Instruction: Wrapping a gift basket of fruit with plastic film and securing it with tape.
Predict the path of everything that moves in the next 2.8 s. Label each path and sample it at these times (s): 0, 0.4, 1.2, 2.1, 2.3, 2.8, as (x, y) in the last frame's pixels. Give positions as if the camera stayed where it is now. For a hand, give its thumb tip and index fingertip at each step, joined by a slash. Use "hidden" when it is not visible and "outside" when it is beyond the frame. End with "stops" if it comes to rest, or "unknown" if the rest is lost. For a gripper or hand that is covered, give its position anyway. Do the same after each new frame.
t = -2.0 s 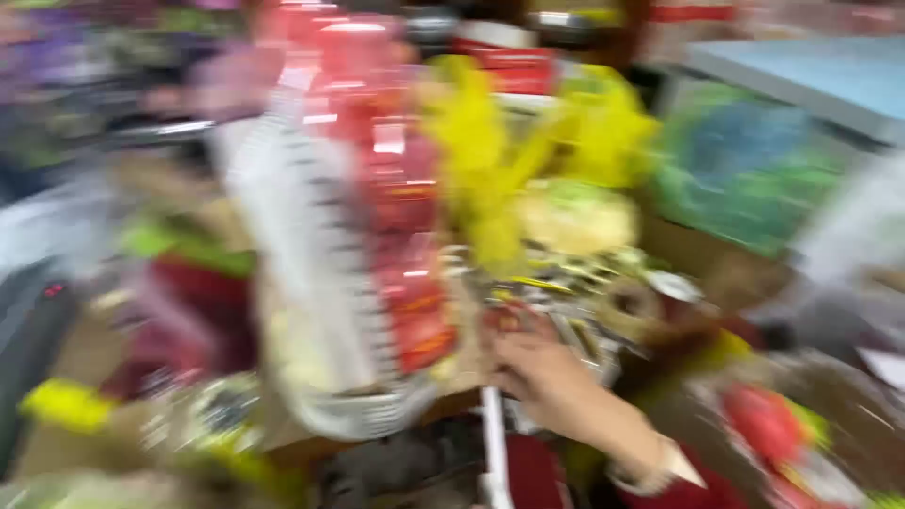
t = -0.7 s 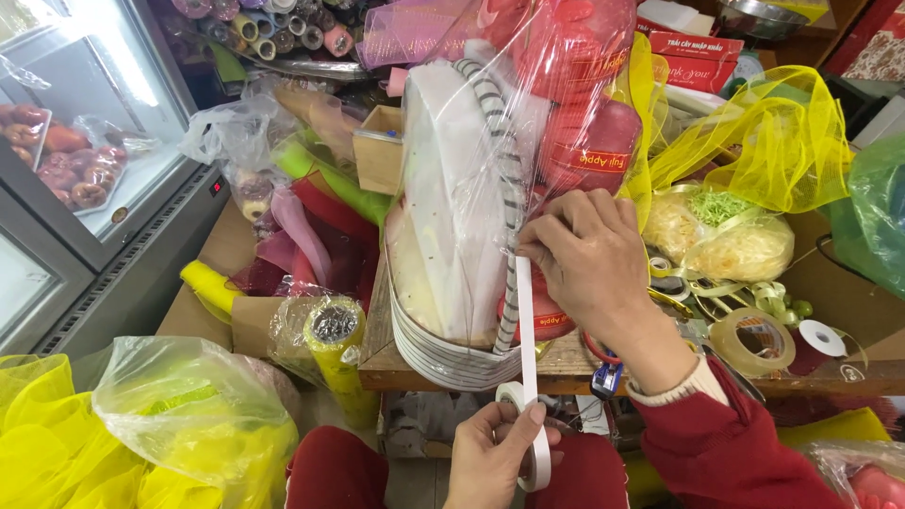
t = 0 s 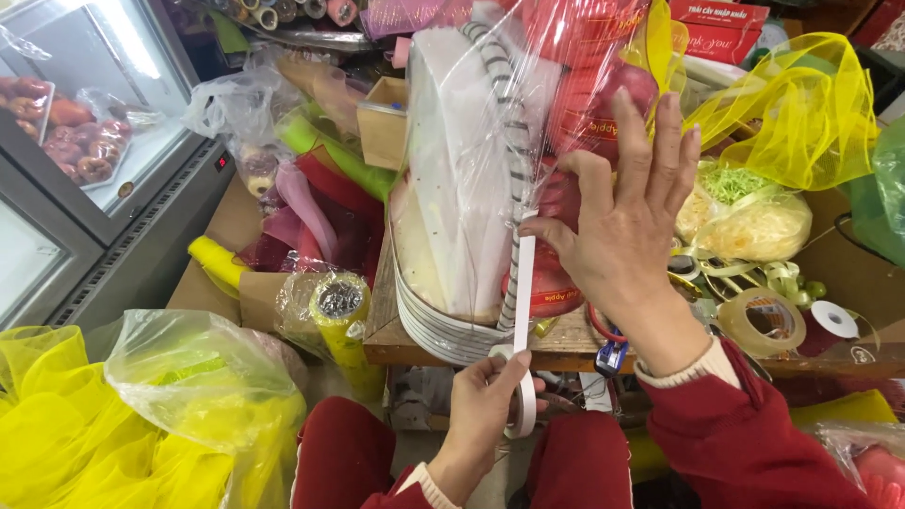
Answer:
white tape backing strip: (523, 293) (524, 308) (527, 264) (534, 257) stops
left hand: (526, 351)/(528, 369) (529, 348)/(519, 370) (519, 345)/(511, 368) (510, 350)/(512, 346) stops
right hand: (514, 222)/(568, 167) (504, 260)/(530, 171) (502, 315)/(509, 253) (501, 334)/(512, 283) (498, 335)/(510, 289) (493, 344)/(511, 295)

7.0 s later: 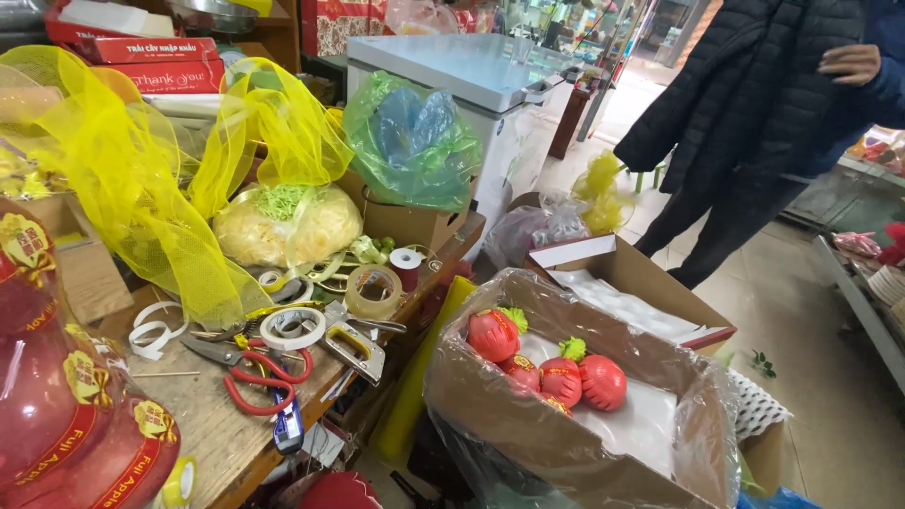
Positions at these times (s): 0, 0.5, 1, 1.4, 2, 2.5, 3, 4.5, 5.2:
white tape backing strip: hidden hidden outside outside outside outside outside outside (69, 487)

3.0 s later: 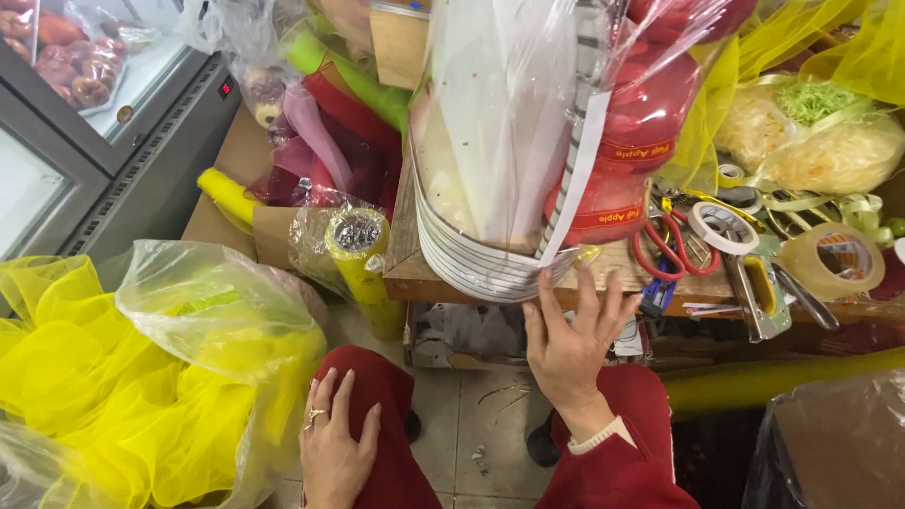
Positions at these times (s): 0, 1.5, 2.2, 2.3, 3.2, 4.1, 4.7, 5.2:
white tape backing strip: (577, 180) (577, 180) (591, 186) (591, 188) (606, 191) (619, 193) (616, 193) (610, 194)
left hand: (375, 410)/(352, 374) (465, 410)/(456, 389) (466, 413)/(465, 405) (463, 409)/(463, 401) (458, 405)/(460, 399) (451, 398)/(451, 391) (443, 400)/(441, 393) (444, 403)/(440, 396)
right hand: (528, 303)/(541, 275) (538, 274)/(553, 286) (550, 279)/(557, 278) (550, 279)/(555, 279) (553, 281)/(553, 280) (552, 281)/(555, 279) (551, 276)/(561, 274) (542, 276)/(552, 276)

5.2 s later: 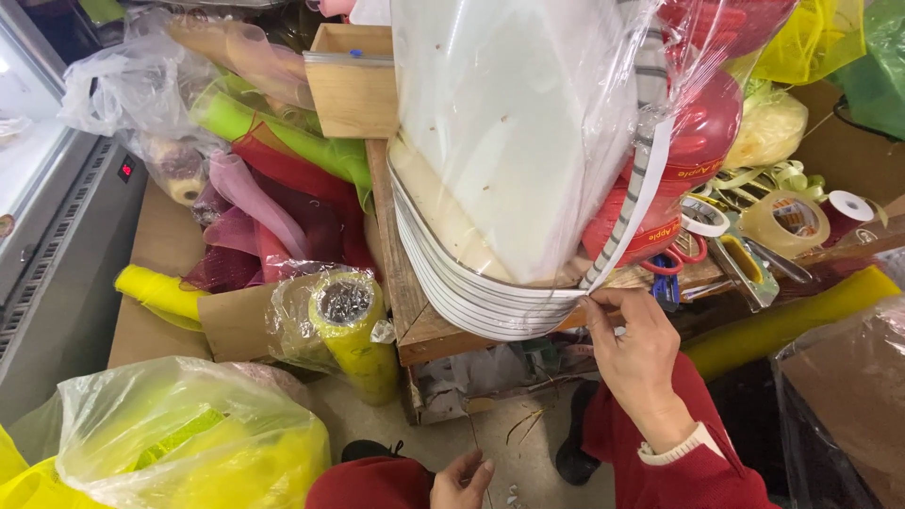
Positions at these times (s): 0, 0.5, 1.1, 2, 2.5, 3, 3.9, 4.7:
clear plastic wrapping film: (580, 141) (580, 141) (580, 141) (580, 141) (580, 141) (580, 141) (689, 44) (678, 54)
white tape backing strip: (639, 206) (634, 208) (625, 212) (615, 203) (729, 104) outside hidden hidden
right hand: (587, 302)/(597, 300) (613, 295)/(618, 298) (592, 303)/(602, 302) (613, 299)/(619, 299) outside outside outside (726, 50)/outside

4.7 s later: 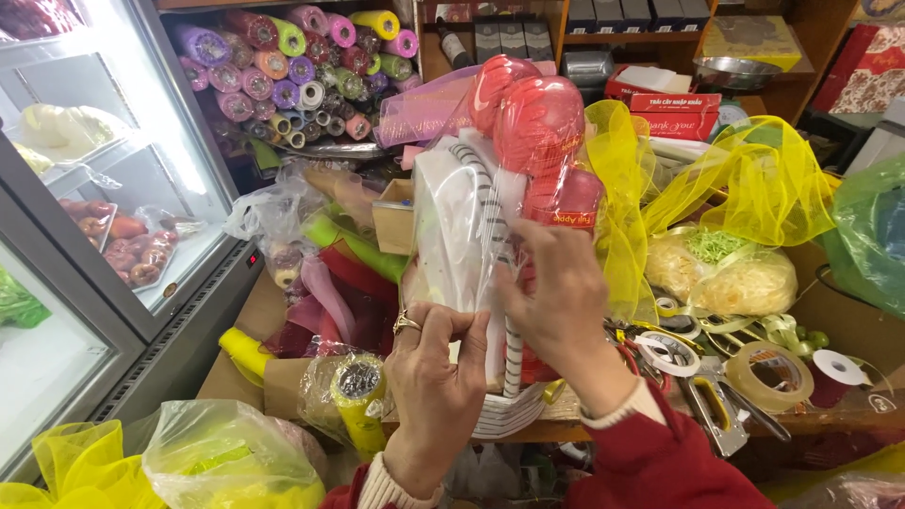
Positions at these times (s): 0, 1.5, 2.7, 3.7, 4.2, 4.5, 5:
left hand: (482, 318)/(470, 330) (527, 317)/(511, 285) (478, 326)/(477, 342) (537, 374)/(530, 290) (541, 377)/(529, 303) (539, 383)/(527, 317) (484, 298)/(474, 284)
right hand: (504, 261)/(517, 228) (534, 295)/(532, 297) (526, 327)/(528, 340) (520, 362)/(518, 326) (564, 387)/(562, 366) (560, 404)/(553, 386) (536, 390)/(531, 374)

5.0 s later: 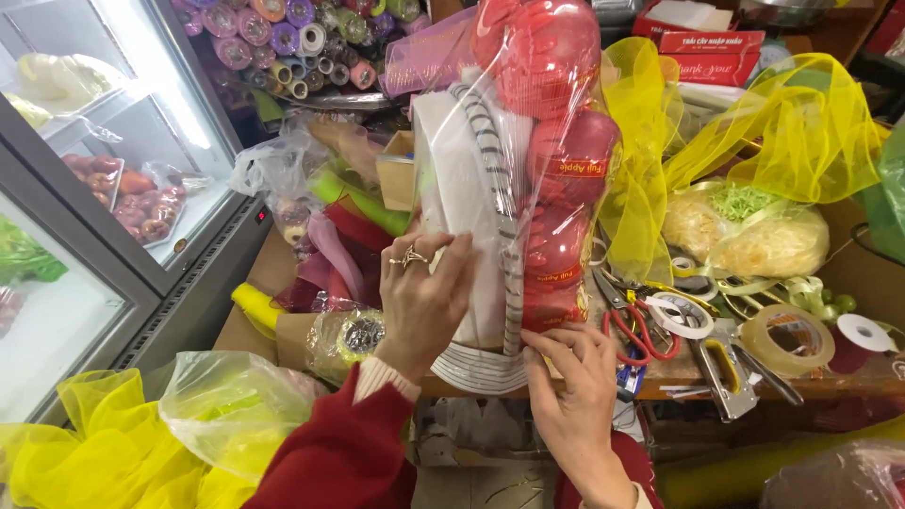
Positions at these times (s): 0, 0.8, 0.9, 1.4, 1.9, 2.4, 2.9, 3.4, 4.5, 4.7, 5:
left hand: (475, 255)/(465, 240) (498, 334)/(496, 321) (499, 335)/(498, 323) (507, 353)/(503, 352) (519, 366)/(522, 355) (515, 370)/(515, 360) (513, 366)/(510, 358) (549, 351)/(542, 339) (569, 332)/(567, 335) (548, 344)/(552, 347) (535, 346)/(540, 340)
right hand: (530, 351)/(525, 335) (516, 312)/(538, 281) (506, 283)/(518, 252) (507, 337)/(507, 308) (515, 320)/(503, 314) (506, 303)/(515, 279) (517, 331)/(520, 314) (513, 344)/(522, 325) (538, 350)/(531, 329) (547, 346)/(537, 328) (523, 344)/(532, 330)

